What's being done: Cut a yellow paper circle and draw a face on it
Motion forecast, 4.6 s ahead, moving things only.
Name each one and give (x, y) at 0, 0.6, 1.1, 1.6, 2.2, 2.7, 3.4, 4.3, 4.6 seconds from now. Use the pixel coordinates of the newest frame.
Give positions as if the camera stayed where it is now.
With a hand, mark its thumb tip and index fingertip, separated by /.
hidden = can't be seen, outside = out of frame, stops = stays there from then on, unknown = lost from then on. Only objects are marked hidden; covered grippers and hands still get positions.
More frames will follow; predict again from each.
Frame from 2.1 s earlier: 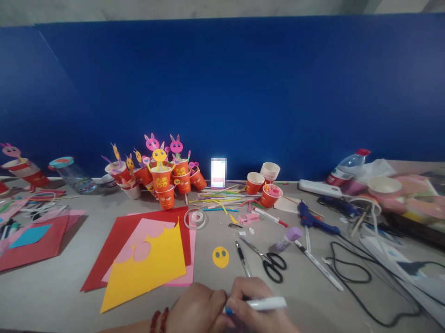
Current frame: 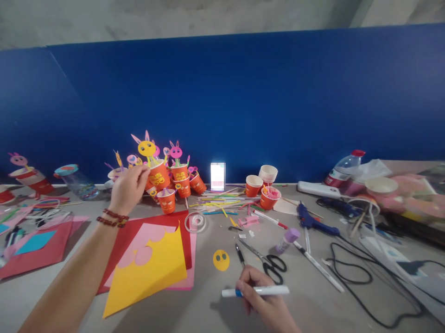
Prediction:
white marker with blue band: (255, 291) (262, 280) (247, 295) (246, 307) (241, 308) (241, 249) (222, 234) stops
red cup with yellow-armed bunny puppet: (156, 172) (191, 262) (221, 278) (219, 294) (218, 302) (219, 298) (216, 291) stops
left hand: (148, 171)/(148, 170) (177, 271)/(181, 269) (209, 297)/(213, 289) (213, 283)/(198, 240) (209, 268)/(205, 248) (202, 258)/(197, 243) (206, 250)/(206, 239) (210, 243)/(209, 248) (209, 240)/(206, 247)
right hand: (237, 278)/(245, 294) (243, 264)/(236, 264) (226, 310)/(227, 257) (224, 318)/(224, 264) (220, 329)/(219, 266) (232, 253)/(227, 233) (240, 239)/(232, 236) (240, 225)/(238, 222) (267, 211)/(264, 211)

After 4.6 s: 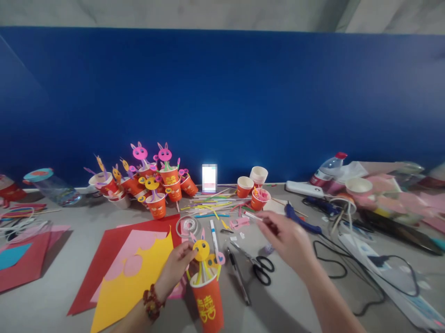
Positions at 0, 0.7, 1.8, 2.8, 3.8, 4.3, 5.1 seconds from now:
white marker with red end: (259, 219) (260, 220) (240, 230) (228, 242) (226, 251) stops
red cup with yellow-armed bunny puppet: (207, 297) (199, 293) (193, 299) (196, 294) (203, 299) stops
left hand: (200, 248)/(197, 253) (199, 249)/(196, 248) (217, 245)/(214, 254) (192, 267)/(201, 262) (197, 274)/(207, 271) (198, 274)/(209, 266) (198, 275)/(207, 271)
right hand: (257, 220)/(254, 218) (267, 216)/(266, 220) (217, 238)/(221, 239) (211, 242)/(214, 246) (217, 249)/(218, 254) stops

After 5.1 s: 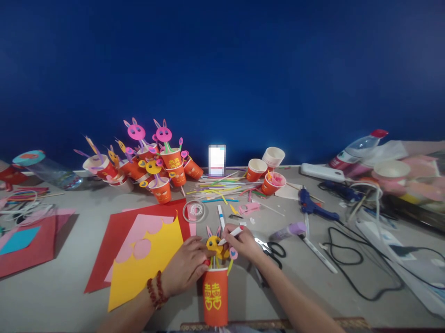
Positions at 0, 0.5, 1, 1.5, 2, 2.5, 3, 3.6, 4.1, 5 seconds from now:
white marker with red end: (232, 235) (233, 234) (237, 228) (222, 229) (220, 231) (220, 232) (221, 231) (221, 232) (239, 216) (245, 263)
red cup with yellow-armed bunny puppet: (216, 290) (215, 290) (215, 290) (216, 291) (216, 291) (216, 291) (216, 291) (216, 292) (216, 293) (214, 317)
left hand: (209, 266)/(218, 260) (209, 266)/(217, 260) (209, 266)/(217, 261) (209, 268)/(217, 261) (210, 269)/(217, 262) (210, 269)/(217, 262) (210, 269)/(217, 261) (210, 269)/(217, 263) (208, 270)/(217, 260) (215, 274)/(220, 268)
right hand: (224, 235)/(226, 241) (224, 234)/(227, 241) (227, 226)/(230, 234) (214, 230)/(218, 234) (213, 234)/(218, 238) (213, 234)/(217, 239) (213, 233)/(219, 238) (214, 235)/(218, 239) (229, 214)/(233, 222) (231, 256)/(233, 268)

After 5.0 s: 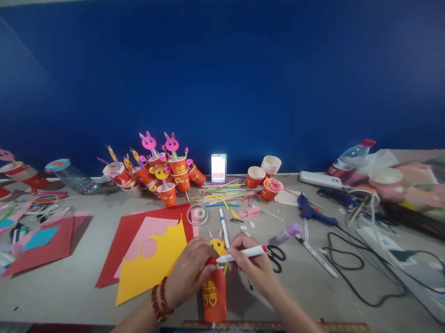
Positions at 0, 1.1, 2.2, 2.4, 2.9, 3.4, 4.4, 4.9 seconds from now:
white marker with red end: (242, 253) (252, 249) (254, 238) (241, 232) (242, 248) (237, 257) (217, 252) (232, 223)
red cup with yellow-armed bunny puppet: (214, 289) (214, 289) (214, 289) (214, 289) (214, 289) (214, 289) (203, 268) (181, 232)
red cup with purple-armed bunny puppet: (167, 193) (167, 192) (182, 215) (209, 236) (222, 243) (216, 259) (145, 267) (211, 294)
left hand: (215, 265)/(220, 262) (164, 194)/(162, 188) (174, 226)/(177, 221) (197, 246)/(204, 242) (182, 225)/(178, 241) (210, 233)/(212, 224) (136, 235)/(137, 232) (205, 256)/(205, 258)
right hand: (229, 247)/(231, 259) (243, 240)/(243, 252) (243, 233)/(236, 224) (222, 247)/(229, 217) (221, 264)/(224, 226) (219, 284)/(220, 231) (210, 253)/(199, 251) (226, 218)/(216, 213)

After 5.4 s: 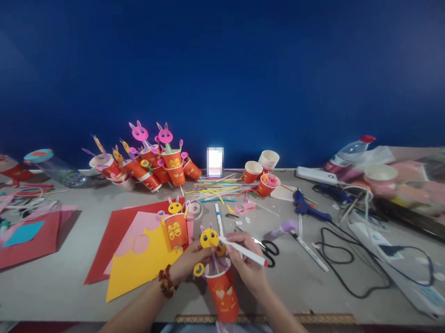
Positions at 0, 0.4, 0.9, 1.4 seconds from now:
white marker with red end: (245, 252) (238, 247) (233, 245) (231, 245)
red cup with purple-armed bunny puppet: (213, 288) (220, 285) stops
right hand: (230, 245)/(228, 244) (223, 240)/(221, 247) stops

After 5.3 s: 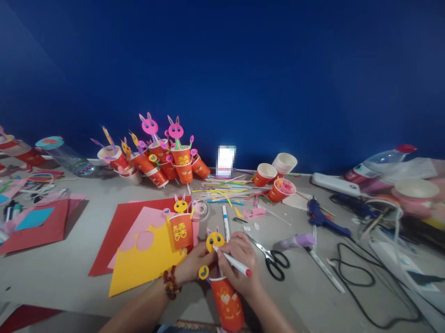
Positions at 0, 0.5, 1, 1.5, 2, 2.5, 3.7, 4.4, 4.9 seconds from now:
white marker with red end: (234, 262) (233, 261) (235, 262) (234, 261) (252, 265) (265, 266) (256, 290) stops
red cup with purple-armed bunny puppet: (226, 295) (226, 295) (226, 295) (226, 295) (226, 295) (227, 296) (230, 312) stops
left hand: (224, 252)/(226, 257) (224, 251)/(226, 258) (223, 250)/(225, 258) (223, 251)/(226, 257) (222, 251)/(222, 259) (223, 254)/(223, 259) (231, 267)/(230, 274) stops
right hand: (223, 250)/(221, 258) (222, 251)/(221, 258) (225, 250)/(223, 258) (223, 250)/(223, 259) (237, 247)/(233, 248) (250, 253)/(247, 245) (241, 267)/(240, 280) (239, 267)/(238, 278) (238, 269)/(235, 278)

